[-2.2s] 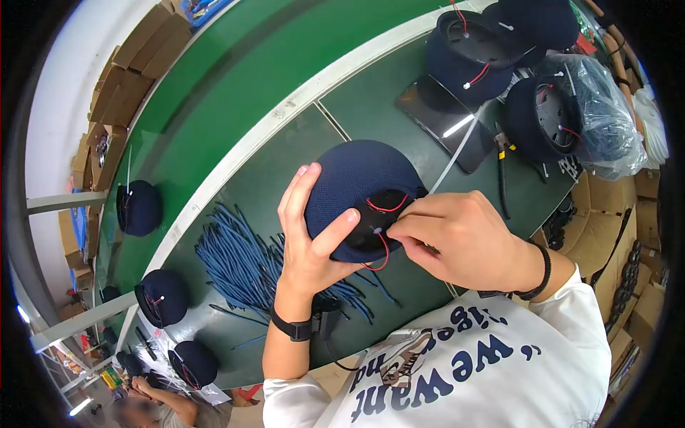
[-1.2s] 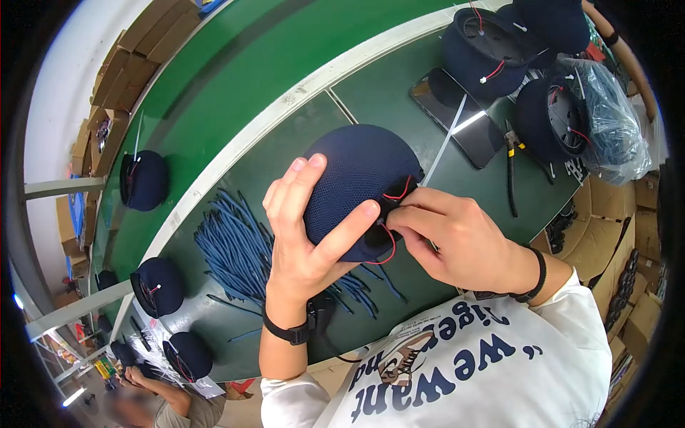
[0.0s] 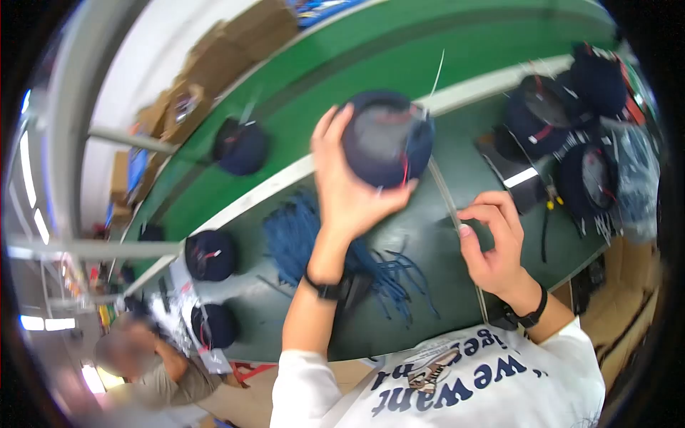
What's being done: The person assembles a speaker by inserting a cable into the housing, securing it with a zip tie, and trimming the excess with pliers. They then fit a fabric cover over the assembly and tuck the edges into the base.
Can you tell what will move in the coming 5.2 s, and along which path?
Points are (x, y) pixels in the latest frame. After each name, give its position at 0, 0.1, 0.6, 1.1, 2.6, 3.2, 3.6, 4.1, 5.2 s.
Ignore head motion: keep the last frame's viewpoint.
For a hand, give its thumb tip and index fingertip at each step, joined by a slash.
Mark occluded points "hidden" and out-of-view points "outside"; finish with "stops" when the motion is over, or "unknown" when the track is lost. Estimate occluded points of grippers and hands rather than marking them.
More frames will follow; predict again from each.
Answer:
navy fabric-covered speaker: (385, 139) (342, 88) (493, 37) stops
navy fabric-covered speaker: (240, 147) (240, 147) (251, 139) (413, 198) (402, 190) (406, 191) (407, 198) (411, 200) (416, 208)
white zip tie: (248, 110) (248, 110) (259, 95) (453, 262) (438, 223) (450, 226) (463, 233) (465, 239) (464, 250)
small black hand tool: (462, 219) (446, 230) (449, 254) hidden hidden hidden hidden hidden hidden
left hand: (402, 178)/(348, 106) (381, 113)/(314, 69) (268, 138)/(223, 122) (385, 244)/(404, 147) (417, 236)/(417, 229) (432, 234)/(436, 216) (436, 235)/(435, 216) (414, 255)/(385, 157) (423, 250)/(407, 181)
right hand: (461, 230)/(461, 217) (440, 232)/(437, 223) (435, 257)/(433, 251) (456, 224)/(450, 198) (444, 221)/(437, 211) (452, 233)/(454, 227) (479, 236)/(479, 228) (427, 254)/(418, 150) (426, 242)/(412, 175)

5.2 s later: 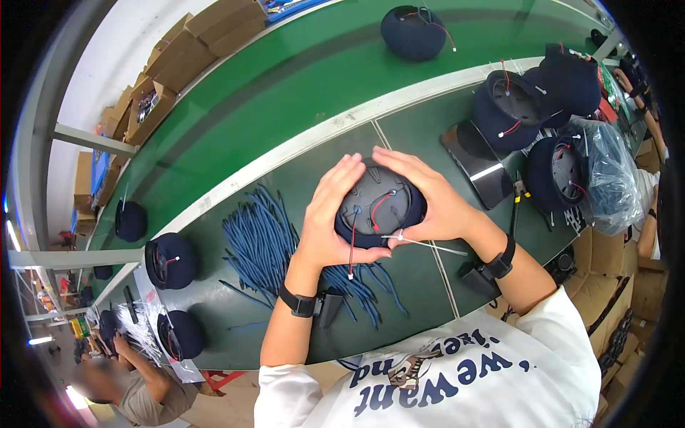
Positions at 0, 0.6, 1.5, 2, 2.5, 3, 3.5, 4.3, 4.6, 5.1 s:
white zip tie: (432, 246) (435, 247) (439, 245) (424, 247) (416, 253) (411, 262) (407, 272) stops
left hand: (389, 248)/(370, 177) (394, 246)/(369, 171) (356, 204)/(356, 169) (390, 244)/(396, 237) (380, 263)/(340, 165) (384, 250)/(347, 195) (377, 245)/(342, 202) (333, 262)/(335, 245) (333, 261)/(335, 259) (369, 307)/(372, 308)
right hand: (391, 239)/(375, 170) (393, 237)/(379, 157) (391, 192)/(380, 152) (432, 254)/(438, 250) (406, 248)/(394, 152) (407, 232)/(402, 157) (411, 206)/(401, 174) (437, 251)/(444, 255) (435, 260)/(446, 264) (384, 300)/(384, 277)

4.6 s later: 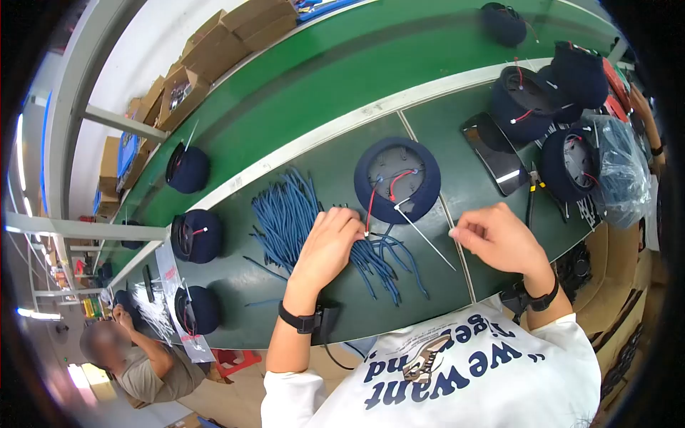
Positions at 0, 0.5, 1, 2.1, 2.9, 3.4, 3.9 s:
navy fabric-covered speaker: (397, 180) (397, 180) (397, 180) (397, 180) (414, 193) (405, 186) (399, 182)
white zip tie: (426, 239) (426, 239) (426, 239) (426, 239) (489, 199) (483, 178) (476, 163)
short blue cord: hidden (403, 253) (445, 151) hidden hidden hidden hidden
small black hand tool: hidden hidden hidden (449, 190) (443, 239) hidden hidden
left hand: (357, 237)/(359, 235) (392, 256)/(395, 250) (405, 195)/(408, 183) (390, 196)/(395, 162) (412, 232)/(423, 180) (407, 214)/(419, 190) (403, 203)/(427, 197)
right hand: (454, 235)/(464, 240) (405, 262)/(406, 239) (482, 113)/(463, 98) (425, 187)/(423, 176) (432, 239)/(438, 232) (431, 233)/(433, 223) (434, 224)/(435, 213)

